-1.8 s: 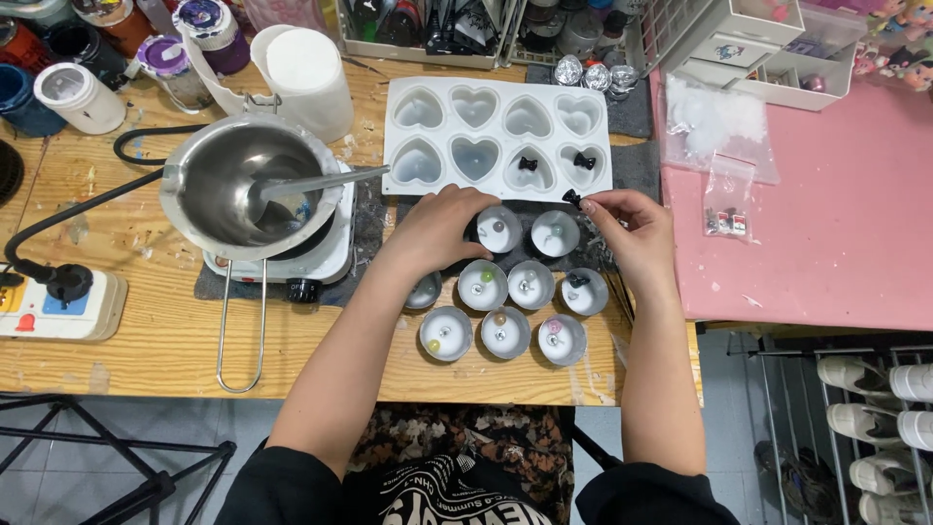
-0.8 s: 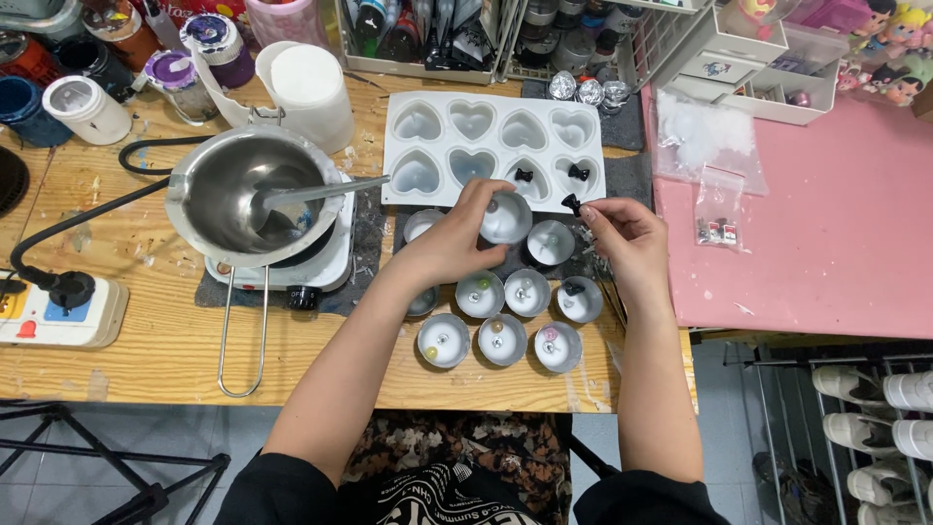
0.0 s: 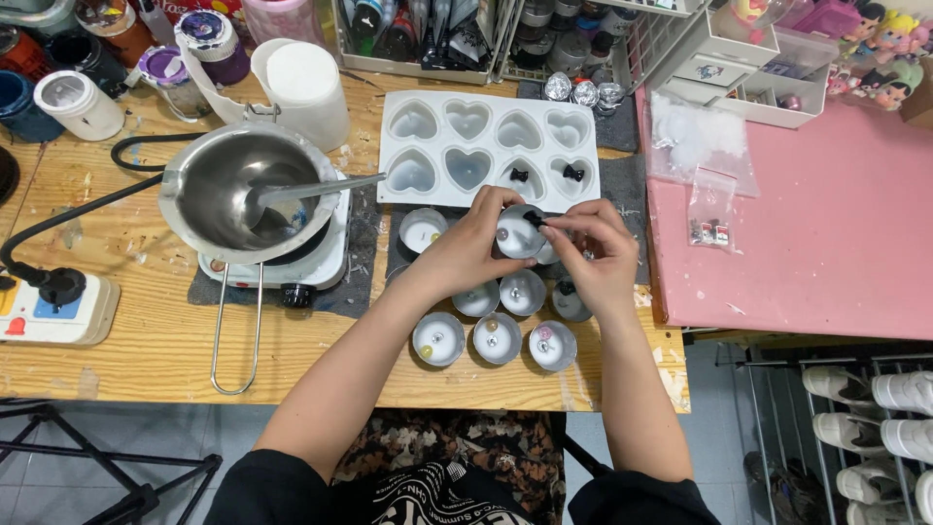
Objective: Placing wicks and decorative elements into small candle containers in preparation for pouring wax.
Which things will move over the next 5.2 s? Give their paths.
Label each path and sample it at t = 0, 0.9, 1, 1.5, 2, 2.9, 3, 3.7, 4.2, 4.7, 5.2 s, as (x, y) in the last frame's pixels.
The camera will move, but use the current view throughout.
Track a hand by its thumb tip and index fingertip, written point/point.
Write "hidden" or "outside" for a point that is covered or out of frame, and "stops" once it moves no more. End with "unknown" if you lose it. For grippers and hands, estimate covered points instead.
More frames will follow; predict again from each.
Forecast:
metal candle tin with grey-pink bead: (519, 232) (520, 237) (520, 237) (518, 238) (522, 229) (514, 220) (515, 220) (518, 217) (518, 238) (498, 229) (496, 235)
small black bow: (534, 219) (522, 222) (521, 221) (521, 222) (518, 212) (508, 205) (509, 204) (529, 203) (520, 224) (495, 219) (492, 228)
left hand: (530, 268)/(518, 202) (524, 268)/(512, 208) (527, 265)/(512, 207) (526, 264)/(516, 210) (526, 259)/(513, 203) (515, 248)/(501, 196) (513, 250)/(501, 196) (519, 244)/(520, 185) (530, 277)/(518, 214) (497, 256)/(486, 199) (506, 261)/(483, 209)
right hand: (547, 232)/(551, 221) (538, 239)/(533, 221) (542, 242)/(533, 220) (537, 248)/(535, 236) (546, 248)/(537, 236) (515, 275)/(514, 217) (513, 275)/(509, 219) (556, 224)/(556, 202) (545, 230)/(543, 222) (738, 202)/(720, 198) (683, 200)/(678, 196)

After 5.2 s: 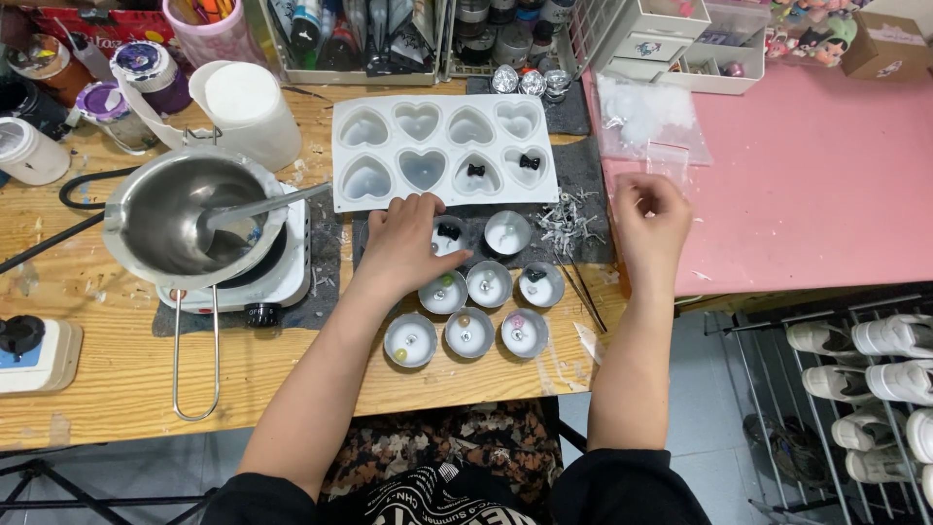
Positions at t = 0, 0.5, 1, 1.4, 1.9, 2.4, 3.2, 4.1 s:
metal tweezers: (586, 298) (586, 298) (577, 281) (617, 275) (636, 223) (643, 256) (610, 246) (612, 244)
left hand: (466, 261)/(438, 213) (467, 235)/(440, 211) (438, 214)/(444, 198) (392, 195)/(370, 163) (470, 238)/(462, 220) (492, 310)/(480, 259) stops
right hand: (629, 182)/(625, 179) (575, 219)/(579, 215) (578, 296)/(592, 285) (613, 283)/(625, 277) (640, 247)/(643, 238) (644, 248)/(643, 240) (596, 239)/(601, 234) (598, 236)/(601, 231)

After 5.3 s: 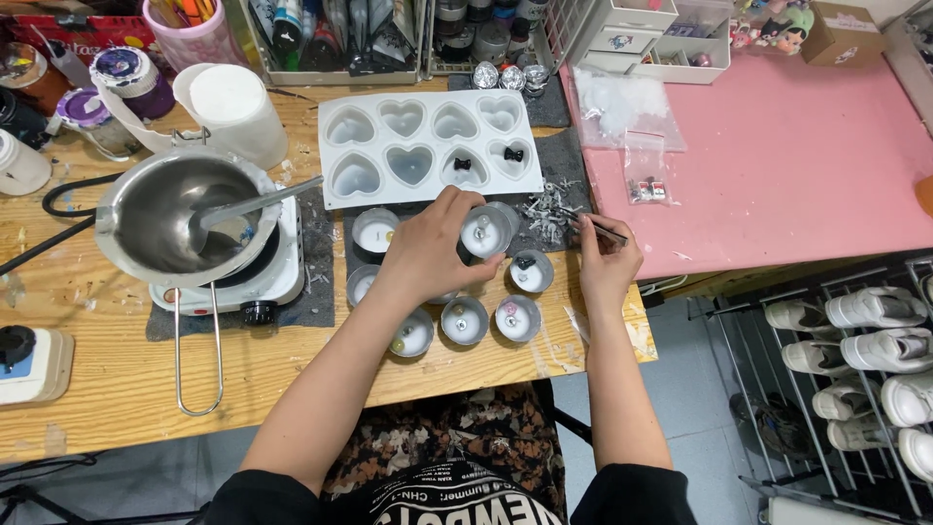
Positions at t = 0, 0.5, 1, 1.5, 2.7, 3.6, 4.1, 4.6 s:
metal tweezers: (599, 229) (595, 231) (595, 237) (590, 233) (512, 233) (523, 241) stops
metal candle tin with wick: (484, 232) (478, 227) (480, 227) (480, 230) (466, 214) (470, 215) stops
small black bead: hidden hidden hidden hidden (453, 224) (461, 226) (467, 224) (473, 222)
left hand: (497, 262)/(477, 205) (492, 258)/(472, 202) (491, 257)/(474, 202) (491, 258)/(473, 204) (477, 243)/(464, 183) stops
right hand: (585, 220)/(588, 216) (580, 223)/(584, 219) (581, 226)/(587, 224) (578, 222)/(584, 220) (499, 234)/(505, 229) (511, 241)/(518, 226) (504, 240)/(507, 230) (507, 239)/(510, 230)

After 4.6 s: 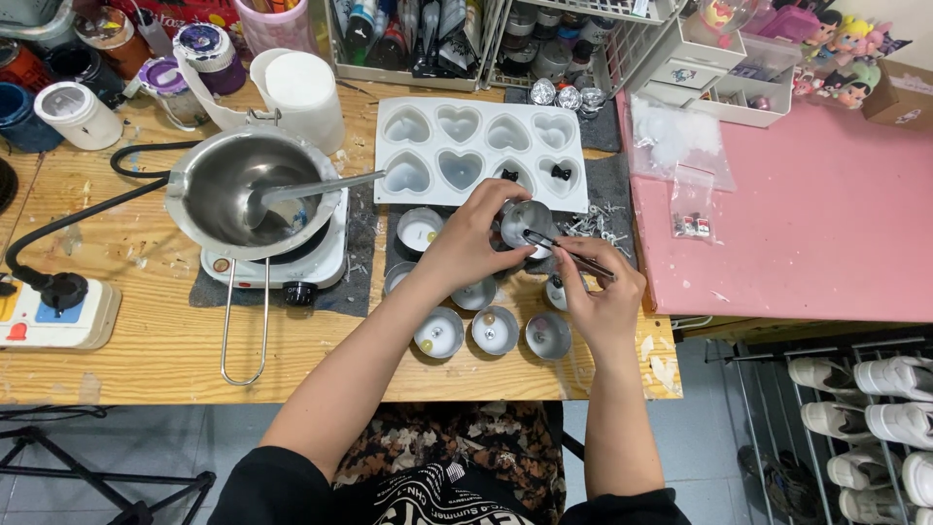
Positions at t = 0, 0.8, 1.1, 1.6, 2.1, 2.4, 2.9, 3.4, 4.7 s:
metal tweezers: (569, 255) (569, 255) (578, 259) (571, 256) (568, 263) (571, 261) (571, 262) (572, 264) (576, 275)
left hand: (529, 253)/(526, 195) (531, 254)/(527, 197) (530, 254)/(527, 197) (519, 242)/(531, 195) (519, 239)/(522, 205) (520, 238)/(519, 205) (512, 229)/(527, 204) (511, 233)/(528, 207) (525, 243)/(527, 212)

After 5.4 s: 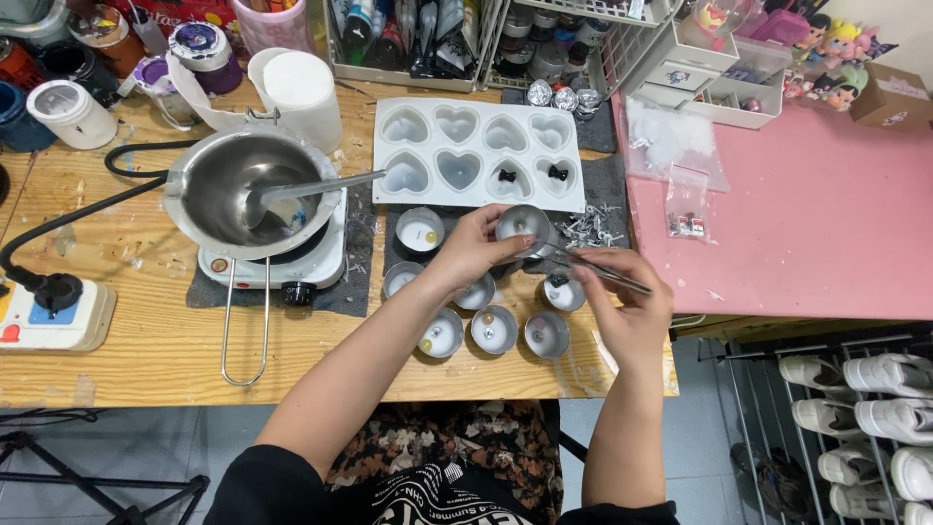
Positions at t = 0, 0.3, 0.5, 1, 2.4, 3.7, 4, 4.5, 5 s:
metal tweezers: (599, 270) (656, 258) (619, 252) (592, 254) hidden (597, 301) (594, 297) (586, 288) (587, 287)
metal candle tin with wick: (522, 230) (531, 232) (532, 232) (530, 237) (514, 279) stops
small black bead: hidden (534, 243) (536, 244) (534, 248) (524, 282) stops
left hand: (528, 242)/(526, 215) (520, 226)/(530, 216) (529, 225)/(536, 215) (526, 222)/(534, 218) (516, 232)/(514, 226) (379, 329)/(382, 315) (346, 341)/(340, 313) (230, 340)/(276, 337) (190, 348)/(262, 342)
right hand: (582, 271)/(590, 259) (659, 246)/(651, 246) (612, 235)/(607, 236) (554, 243)/(557, 236) (701, 277)/(668, 268) (592, 295)/(595, 276) (592, 291)/(594, 279) stops

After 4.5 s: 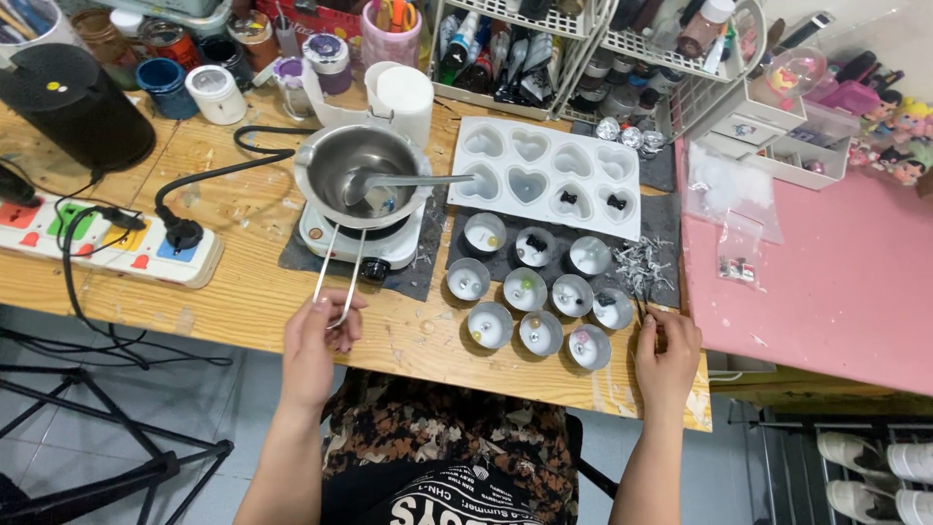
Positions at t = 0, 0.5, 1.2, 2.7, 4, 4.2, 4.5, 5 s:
left hand: (325, 300)/(359, 307) (298, 298)/(350, 307) (453, 355)/(458, 347) (472, 208)/(469, 202) (473, 272)/(474, 264) (455, 307)/(460, 295) (460, 326)/(454, 310) (492, 356)/(472, 320)
right hand: (649, 320)/(651, 311) (654, 319)/(655, 311) (676, 279)/(680, 269) (649, 234)/(650, 231) (694, 282)/(660, 306) (692, 330)/(647, 344) (665, 347)/(654, 362) (579, 371)/(618, 346)

